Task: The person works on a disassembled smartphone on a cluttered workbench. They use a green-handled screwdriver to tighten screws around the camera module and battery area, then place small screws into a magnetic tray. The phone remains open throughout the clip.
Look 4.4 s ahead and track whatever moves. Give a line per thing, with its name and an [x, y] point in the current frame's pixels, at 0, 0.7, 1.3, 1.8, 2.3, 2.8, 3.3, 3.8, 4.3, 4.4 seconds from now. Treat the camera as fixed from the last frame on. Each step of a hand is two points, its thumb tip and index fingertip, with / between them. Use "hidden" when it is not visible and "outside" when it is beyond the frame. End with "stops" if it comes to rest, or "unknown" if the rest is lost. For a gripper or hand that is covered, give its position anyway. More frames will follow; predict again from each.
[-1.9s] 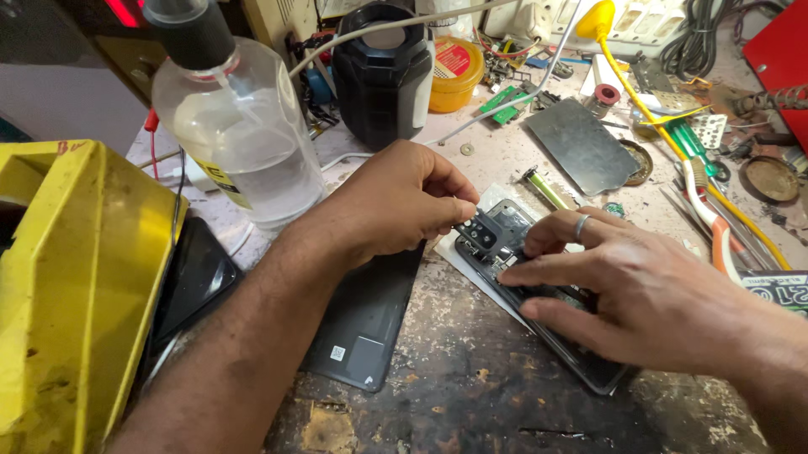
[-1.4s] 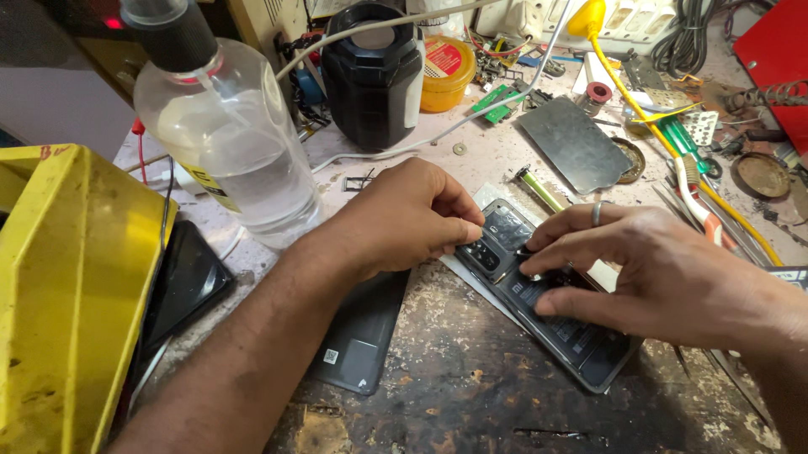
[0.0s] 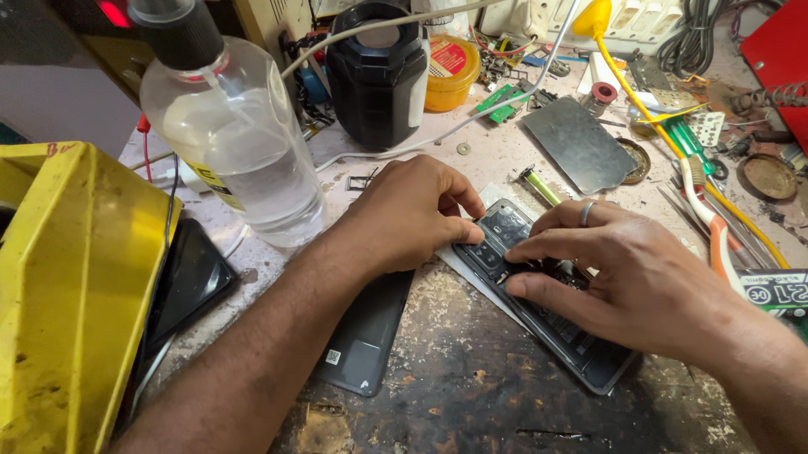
opened black smartphone: [545, 298] [544, 294] [555, 297] [573, 229] [550, 287] [541, 284] [542, 280] [536, 278] [552, 229] [552, 218]
black camera and motherboard cover: [495, 240] [495, 233] [506, 232] [564, 144] [601, 204] [599, 208] [599, 203] [581, 189] [520, 142] [509, 136]
left hand: [478, 243]/[476, 215] [474, 240]/[475, 208] [449, 223]/[469, 183] [559, 164]/[568, 186] [569, 216]/[571, 238] [572, 224]/[560, 236] [572, 220]/[566, 224] [552, 197]/[573, 215] [527, 155]/[526, 159] [525, 147]/[515, 146]
right hand: [515, 293]/[514, 259] [491, 271]/[510, 239] [511, 325]/[541, 192] [524, 244]/[581, 130] [603, 177]/[565, 170] [617, 180]/[577, 177] [614, 177]/[572, 177] [601, 179]/[578, 130] [616, 164]/[591, 130] [568, 242]/[597, 123]

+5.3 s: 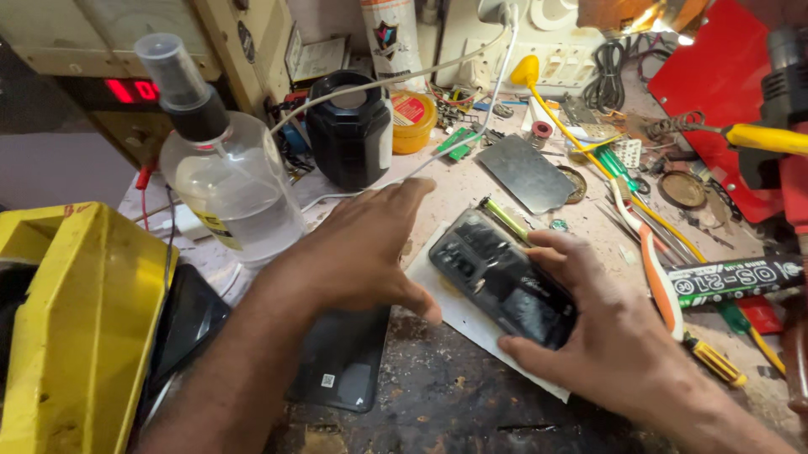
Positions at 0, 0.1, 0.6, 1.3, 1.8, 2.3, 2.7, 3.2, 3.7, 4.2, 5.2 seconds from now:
opened black smartphone: [508, 280] [487, 292] [502, 309] [499, 296] [479, 283] [485, 292] stops
green-handled screwdriver: [511, 222] [511, 222] [511, 222] [511, 222] [568, 179] [625, 161] [590, 198] [573, 201] [564, 198] [569, 193] [584, 187]
black camera and motherboard cover: [467, 247] [452, 264] [450, 254] [452, 253] [421, 262] [430, 271] stops
white paper sheet with QR code: [490, 310] [490, 310] [496, 311] [494, 298] [478, 284] [483, 294] stops
small round magnet screw holder: [558, 226] [558, 226] [558, 226] [558, 226] [558, 226] [558, 226] [558, 226] [557, 223] [555, 221] [563, 225] [548, 245]
dark grey phone back cover: [346, 338] [346, 338] [346, 338] [346, 338] [346, 338] [346, 338] [346, 338] [313, 314] [316, 324] stops
left hand: [435, 321]/[430, 182] [454, 343]/[477, 191] [523, 386]/[541, 333] [527, 380]/[555, 322] [528, 352]/[536, 288] [540, 343]/[529, 282] [538, 346]/[529, 281] [538, 373]/[534, 301] stops
right hand: [509, 344]/[532, 241] [495, 351]/[513, 256] [573, 389]/[575, 357] [594, 336]/[583, 308] [568, 205]/[576, 148] [593, 194]/[658, 126] [563, 223]/[561, 214] [545, 227]/[552, 220] [555, 211]/[561, 210] [565, 208]/[577, 210] [565, 203]/[559, 212]

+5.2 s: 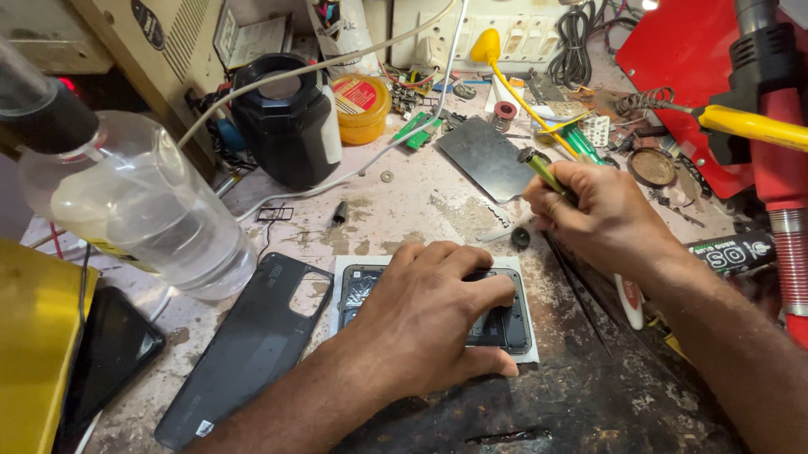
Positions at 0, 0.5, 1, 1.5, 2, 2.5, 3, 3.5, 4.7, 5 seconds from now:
green-handled screwdriver: [548, 177] [544, 255] [542, 228] [554, 230] [543, 215] [617, 175] [612, 195] [584, 202] stops
small round magnet screw holder: [520, 237] [520, 237] [521, 241] [520, 218] stops
left hand: [511, 382]/[504, 298] [505, 376]/[500, 297] [507, 376]/[501, 296] [504, 372]/[502, 295] [500, 375]/[498, 297] [499, 372]/[500, 296] [554, 366]/[567, 339] outside/[550, 450] [493, 380]/[485, 295] [508, 339]/[482, 276]
right hand: [535, 192]/[530, 202] [523, 274]/[529, 251] [519, 239]/[525, 231] [536, 255]/[542, 242] [517, 229]/[525, 221] [619, 184]/[617, 158] [594, 208]/[661, 152] [575, 215]/[629, 153] [575, 216]/[619, 154] [572, 210]/[626, 140]

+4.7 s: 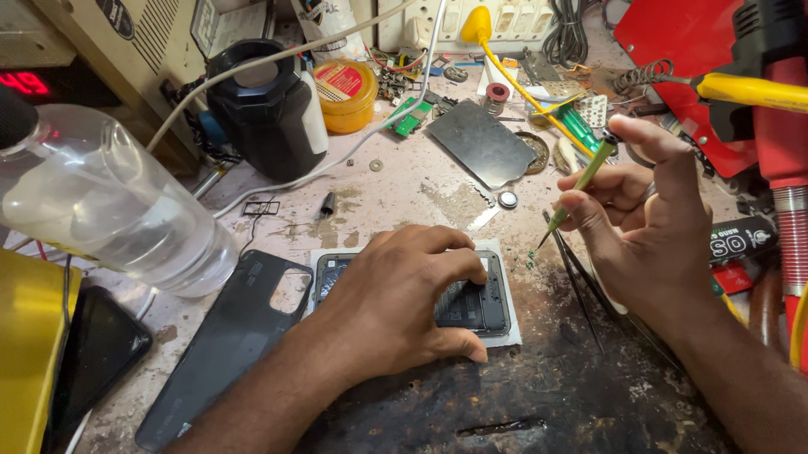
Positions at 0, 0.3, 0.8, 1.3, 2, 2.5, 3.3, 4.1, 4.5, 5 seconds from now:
green-handled screwdriver: [578, 188] [574, 184] [555, 186] [558, 191] [577, 198] [555, 193] [532, 209] [540, 221] [541, 211] [529, 213]
left hand: [484, 369]/[475, 282] [499, 326]/[472, 263] [491, 303]/[481, 257] [502, 288]/[488, 269] [500, 275]/[487, 265] [566, 361]/[559, 324] [571, 417]/[540, 391] [499, 338]/[457, 243] [497, 331]/[452, 225] [504, 352]/[449, 224]
right hand: [568, 198]/[613, 130] [563, 191]/[618, 114] [541, 201]/[605, 113] [544, 208]/[616, 118] [561, 219]/[643, 138] [536, 216]/[603, 138] [525, 220]/[567, 167] [515, 237]/[580, 182] [519, 236]/[578, 170] [516, 246]/[550, 183]

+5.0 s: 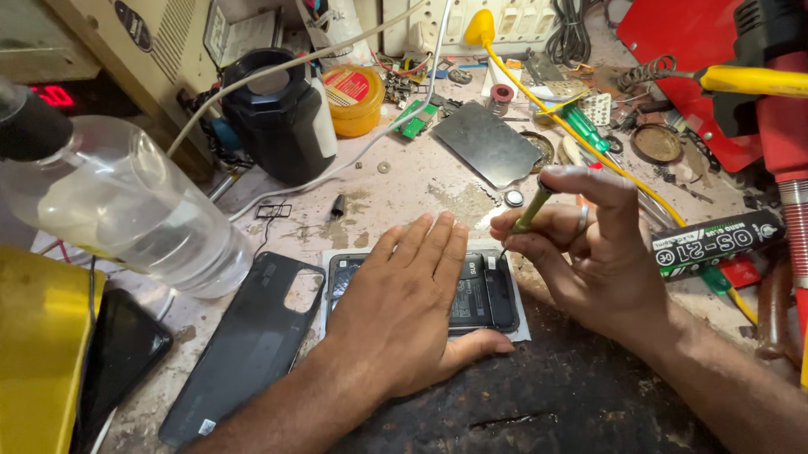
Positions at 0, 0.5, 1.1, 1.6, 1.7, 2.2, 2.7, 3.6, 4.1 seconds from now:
green-handled screwdriver: [530, 212] [571, 176] [545, 193] [551, 189] [546, 191] [543, 196] [532, 220] [524, 212] [526, 220]
right hand: [518, 244]/[550, 183] [540, 207]/[601, 128] [525, 223]/[570, 145] [525, 222]/[590, 136] [522, 224]/[584, 140] [520, 230]/[573, 143] [512, 250]/[564, 175] [506, 238]/[556, 170] [511, 247]/[556, 183]

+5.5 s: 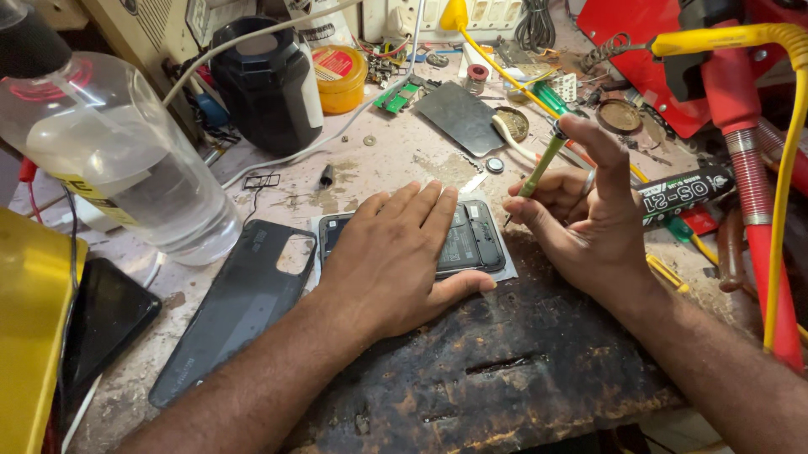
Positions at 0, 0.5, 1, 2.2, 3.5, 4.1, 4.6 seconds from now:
green-handled screwdriver: [537, 173] [558, 163] [534, 170] [530, 177] [517, 190] [504, 193] [567, 143]
right hand: [514, 209]/[565, 128] [522, 197]/[603, 110] [504, 209]/[574, 109] [504, 214]/[566, 120] [500, 216]/[552, 147] [499, 221]/[535, 159] [524, 177]/[597, 102]

